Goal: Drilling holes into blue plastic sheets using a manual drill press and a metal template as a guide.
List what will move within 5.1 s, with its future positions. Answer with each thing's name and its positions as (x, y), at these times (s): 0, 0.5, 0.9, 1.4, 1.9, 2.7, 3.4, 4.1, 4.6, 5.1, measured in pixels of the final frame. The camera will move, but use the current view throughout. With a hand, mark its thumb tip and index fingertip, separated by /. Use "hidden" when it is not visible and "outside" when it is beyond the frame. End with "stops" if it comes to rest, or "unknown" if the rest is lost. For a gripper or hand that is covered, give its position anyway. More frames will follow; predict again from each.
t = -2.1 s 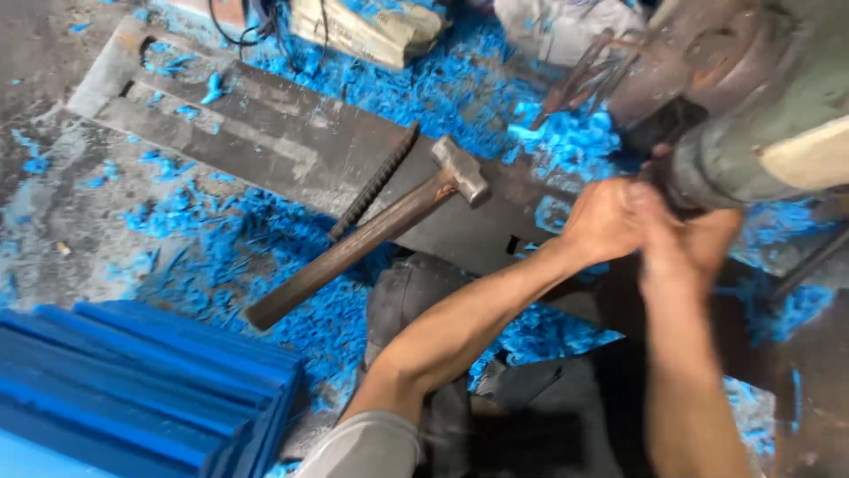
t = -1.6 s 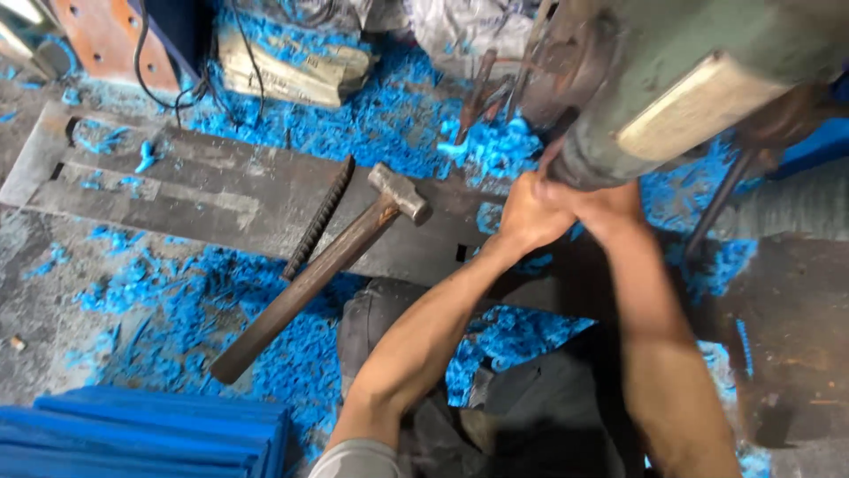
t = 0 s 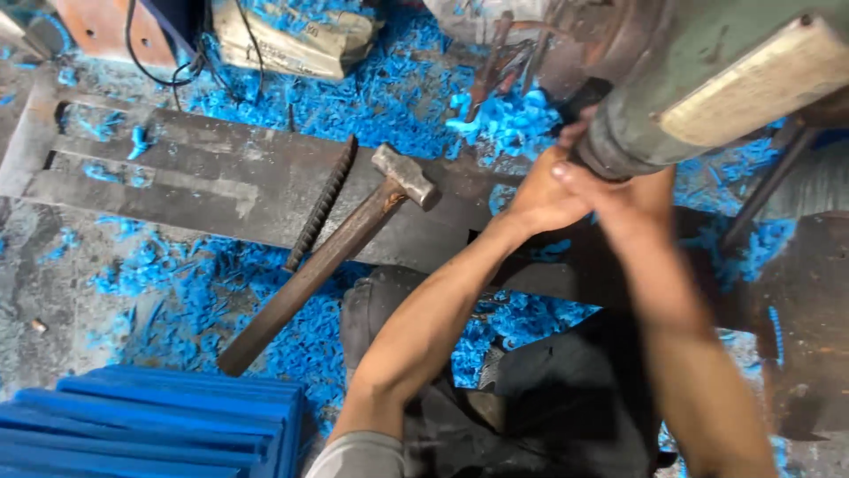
hammer with wooden handle: (338, 252) (338, 252) (338, 252) (338, 252) (338, 252) (386, 276) (660, 455) outside outside outside
ribbed steel rod: (322, 203) (322, 203) (322, 203) (322, 203) (322, 203) (339, 225) (540, 300) (547, 269) (554, 265) (539, 269)
left hand: (604, 184)/(614, 132) (591, 184)/(599, 153) (601, 166)/(598, 142) (597, 171)/(601, 142) (585, 175)/(586, 123) (349, 264)/(330, 241) (557, 312)/(566, 301) (576, 291)/(562, 277) (582, 279)/(582, 272) (575, 286)/(580, 273)
right hand: (554, 185)/(580, 132) (556, 167)/(594, 117) (562, 149)/(600, 116) (549, 165)/(585, 125) (550, 183)/(575, 123) (383, 277)/(381, 281) outside/(632, 457) outside/(665, 429) outside outside/(587, 477)

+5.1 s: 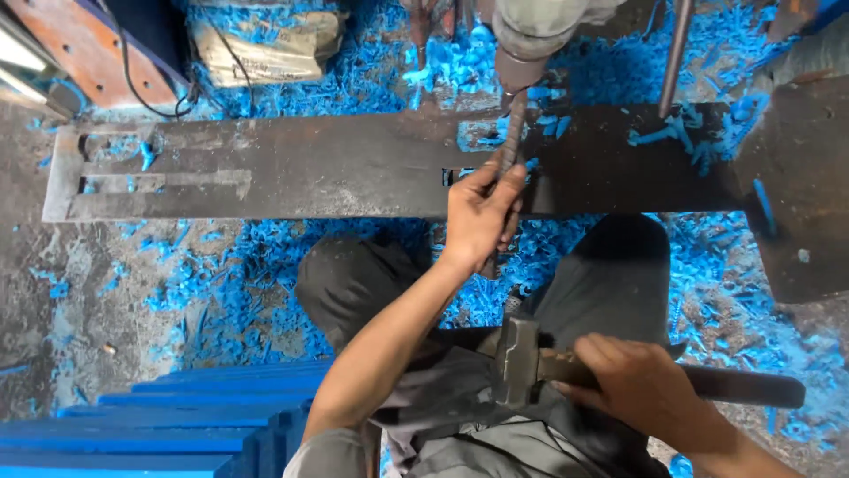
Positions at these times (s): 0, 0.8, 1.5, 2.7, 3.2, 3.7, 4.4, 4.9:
hammer with wooden handle: (624, 374) (603, 379) (619, 366) (597, 333) (609, 340) (630, 351) (645, 353) (573, 256)
ribbed steel rod: (505, 179) (516, 187) (509, 185) (514, 172) (522, 175) (493, 261) hidden hidden
left hand: (527, 174)/(534, 165) (530, 171)/(534, 159) (523, 175)/(526, 155) (532, 165)/(534, 160) (534, 179)/(538, 190) (503, 267)/(497, 251) (482, 218)/(473, 201) (472, 255)/(471, 246)
right hand: (559, 391)/(586, 360) (551, 395)/(574, 364) (560, 386)/(583, 354) (542, 363)/(563, 349) (566, 345)/(594, 317) (602, 376)/(623, 352) (626, 345)/(623, 323) (545, 237)/(544, 236)

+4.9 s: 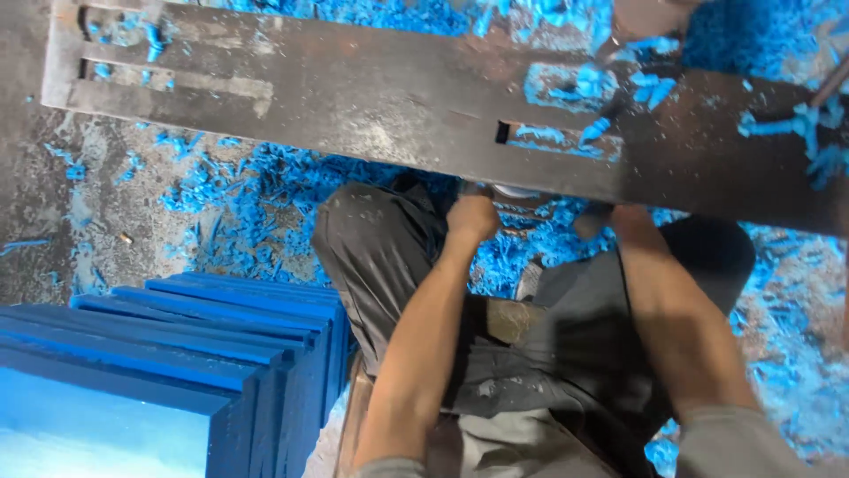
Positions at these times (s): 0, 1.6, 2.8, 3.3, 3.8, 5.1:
blue plastic sheet: (96, 430) (96, 430) (96, 430) outside outside (510, 274)
left hand: (487, 203)/(488, 193) outside unknown
right hand: (572, 197)/(571, 195) (596, 356)/(585, 333) outside (522, 265)/(501, 232) outside/(203, 427) (696, 333)/(679, 307)

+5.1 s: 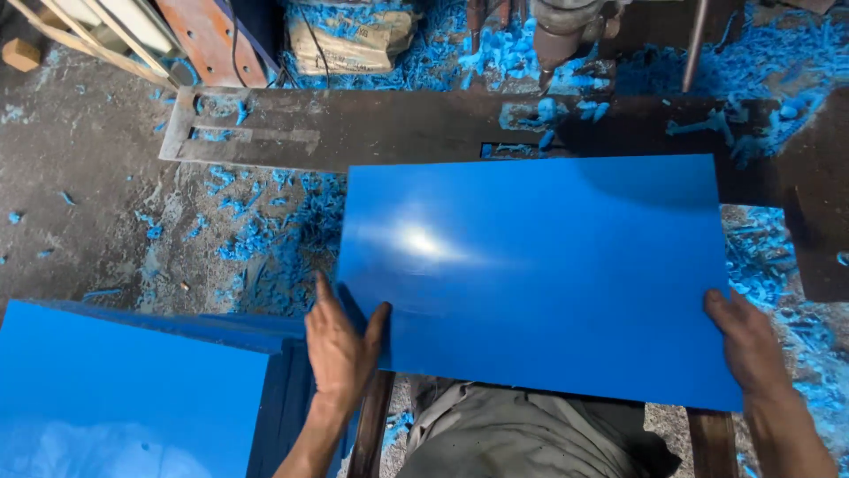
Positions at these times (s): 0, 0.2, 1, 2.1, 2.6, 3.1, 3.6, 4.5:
blue plastic sheet: (533, 276) (540, 279) (508, 246) (474, 255) (437, 240) (437, 240) (437, 240) (654, 186)
rusty metal template plate with holes: (819, 199) (819, 199) (819, 199) hidden hidden outside (712, 309) (517, 222)
left hand: (373, 306)/(301, 277) (406, 297)/(341, 267) (498, 349)/(536, 307) (694, 354)/(708, 329) outside outside (530, 222)/(513, 194) (381, 185)/(370, 188)
right hand: (702, 292)/(687, 281) (712, 295)/(700, 288) (712, 278)/(708, 271) unknown

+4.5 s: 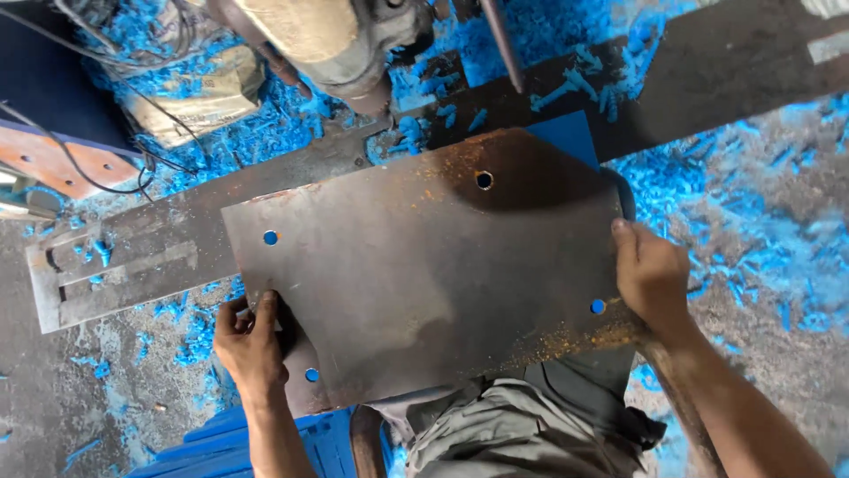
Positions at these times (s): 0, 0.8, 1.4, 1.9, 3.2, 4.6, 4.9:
blue plastic sheet: (564, 137) (594, 131) hidden hidden (534, 170) (539, 168) (548, 162)
rusty metal template plate with holes: (431, 272) (442, 264) (361, 307) (410, 299) (392, 308) stops
left hand: (274, 294)/(267, 297) (249, 303)/(230, 307) (248, 336)/(224, 344) (208, 378)/(193, 390) (216, 377)/(240, 392) (207, 372)/(238, 394) (202, 373)/(237, 389)

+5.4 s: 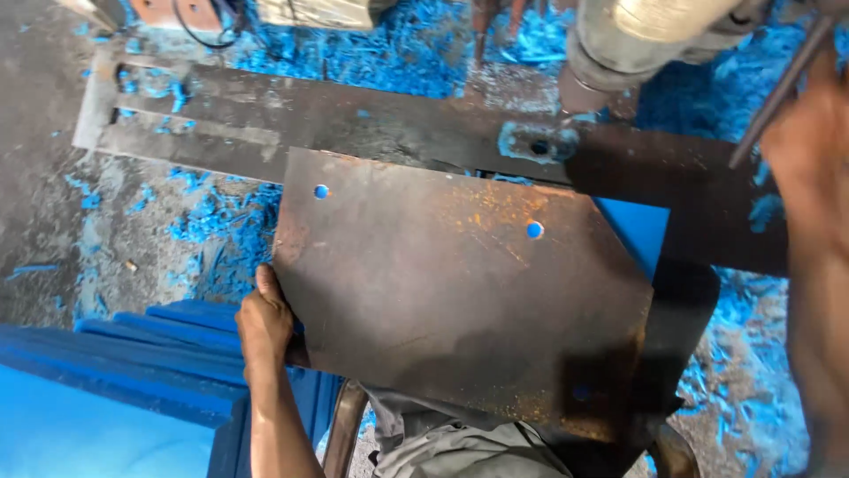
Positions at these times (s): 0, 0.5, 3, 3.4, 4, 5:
blue plastic sheet: (637, 228) (637, 224) (664, 141) (661, 134) stops
rusty metal template plate with holes: (458, 289) (463, 287) (492, 222) (494, 219) stops
drill press feed lever: (779, 93) (779, 93) (779, 93) (789, 123) (804, 167) (750, 126)
left hand: (268, 269)/(280, 296) (261, 263)/(272, 298) (514, 311)/(547, 277) (515, 305)/(549, 273) stops
right hand: (740, 100)/(758, 63) (616, 377)/(631, 364) unknown

